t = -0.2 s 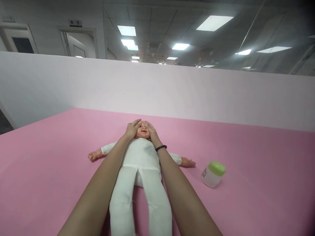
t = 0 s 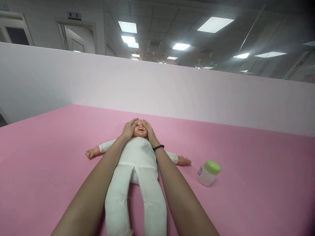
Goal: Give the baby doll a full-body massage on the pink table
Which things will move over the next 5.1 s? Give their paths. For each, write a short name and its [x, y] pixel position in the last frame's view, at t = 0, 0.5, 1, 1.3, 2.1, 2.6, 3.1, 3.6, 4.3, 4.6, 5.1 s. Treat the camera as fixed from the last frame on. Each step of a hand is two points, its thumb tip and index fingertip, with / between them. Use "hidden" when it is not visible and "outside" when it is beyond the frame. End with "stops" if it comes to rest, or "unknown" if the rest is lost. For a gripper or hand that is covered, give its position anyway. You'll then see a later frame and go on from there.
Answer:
left hand: [137, 122]/[139, 119] [138, 122]/[138, 119] [137, 123]/[137, 118] [139, 124]/[137, 118] [136, 123]/[137, 119] [141, 136]/[135, 118] [139, 123]/[136, 120] [135, 123]/[135, 120] [137, 123]/[136, 120] stops
right hand: [144, 123]/[143, 119] [144, 122]/[142, 119] [143, 124]/[143, 119] [141, 124]/[143, 121] [143, 123]/[143, 121] [140, 132]/[144, 120] [141, 124]/[142, 121] stops

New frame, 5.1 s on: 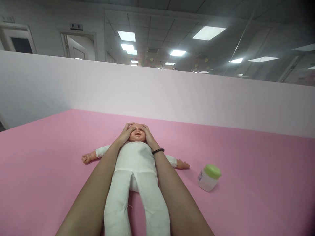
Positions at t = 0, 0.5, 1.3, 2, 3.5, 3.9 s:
left hand: [136, 127]/[134, 124] [137, 127]/[134, 124] [136, 128]/[134, 124] [136, 128]/[133, 124] [138, 136]/[133, 126] [138, 136]/[133, 125]
right hand: [141, 127]/[141, 125] [140, 127]/[141, 125] [140, 128]/[141, 125] [140, 127]/[141, 125] [140, 136]/[143, 126] [140, 136]/[143, 126]

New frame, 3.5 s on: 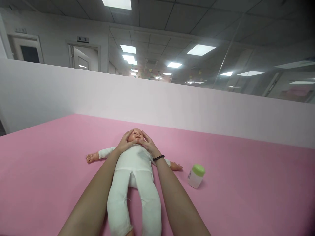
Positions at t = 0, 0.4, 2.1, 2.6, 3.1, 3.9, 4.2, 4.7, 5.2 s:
right hand: [139, 140]/[142, 131] [139, 140]/[142, 131] [139, 140]/[142, 131] [139, 140]/[142, 131] [139, 140]/[142, 131] [141, 134]/[139, 132] stops

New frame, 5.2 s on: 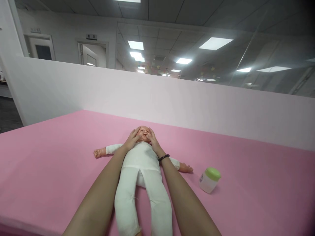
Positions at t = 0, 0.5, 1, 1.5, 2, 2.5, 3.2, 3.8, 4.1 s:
small bottle with green cap: [210, 180] [210, 180] [210, 180] [210, 180] [206, 181] [179, 173] [170, 172] stops
left hand: [140, 134]/[140, 127] [140, 138]/[138, 129] [133, 145]/[132, 137] [123, 143]/[116, 145] [121, 137]/[118, 139] [139, 133]/[143, 136] [149, 140]/[163, 156] [148, 141]/[160, 156] [149, 141]/[167, 153]
right hand: [147, 133]/[147, 128] [148, 138]/[149, 132] [155, 150]/[155, 154] [164, 155]/[167, 164] [199, 170]/[197, 161] [178, 162]/[173, 160] [162, 142]/[157, 153] [168, 138]/[167, 131] [161, 153]/[159, 161]

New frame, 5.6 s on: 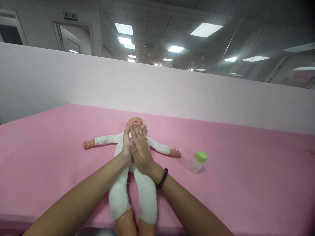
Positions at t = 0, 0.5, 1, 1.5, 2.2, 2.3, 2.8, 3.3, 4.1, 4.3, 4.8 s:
left hand: [134, 126]/[143, 122] [137, 139]/[134, 144] [138, 143]/[140, 134] [131, 140]/[126, 135] [133, 143]/[135, 135] [132, 142]/[132, 135] [130, 141]/[130, 148] [132, 143]/[131, 134] [133, 143]/[136, 148] [133, 144]/[137, 137] [131, 141]/[130, 143]
right hand: [128, 143]/[128, 124] [139, 138]/[139, 147] [131, 146]/[129, 137] [135, 144]/[141, 140] [132, 144]/[136, 135] [134, 142]/[139, 134] [135, 144]/[130, 140] [133, 143]/[136, 135] [132, 146]/[131, 138] [132, 146]/[133, 136] [135, 143]/[138, 140]

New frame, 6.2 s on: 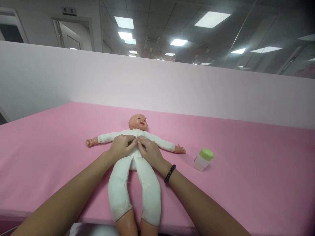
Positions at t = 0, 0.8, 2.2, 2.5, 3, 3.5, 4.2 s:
left hand: [136, 141]/[136, 147] [130, 138]/[131, 138] [127, 136]/[125, 132] [127, 135]/[125, 141] [135, 140]/[136, 131] [129, 137]/[128, 129] [113, 136]/[113, 130]
right hand: [137, 142]/[133, 141] [141, 140]/[143, 137] [146, 142]/[145, 137] [144, 141]/[144, 148] [141, 140]/[140, 134] [147, 137]/[147, 133] [164, 143]/[163, 142]

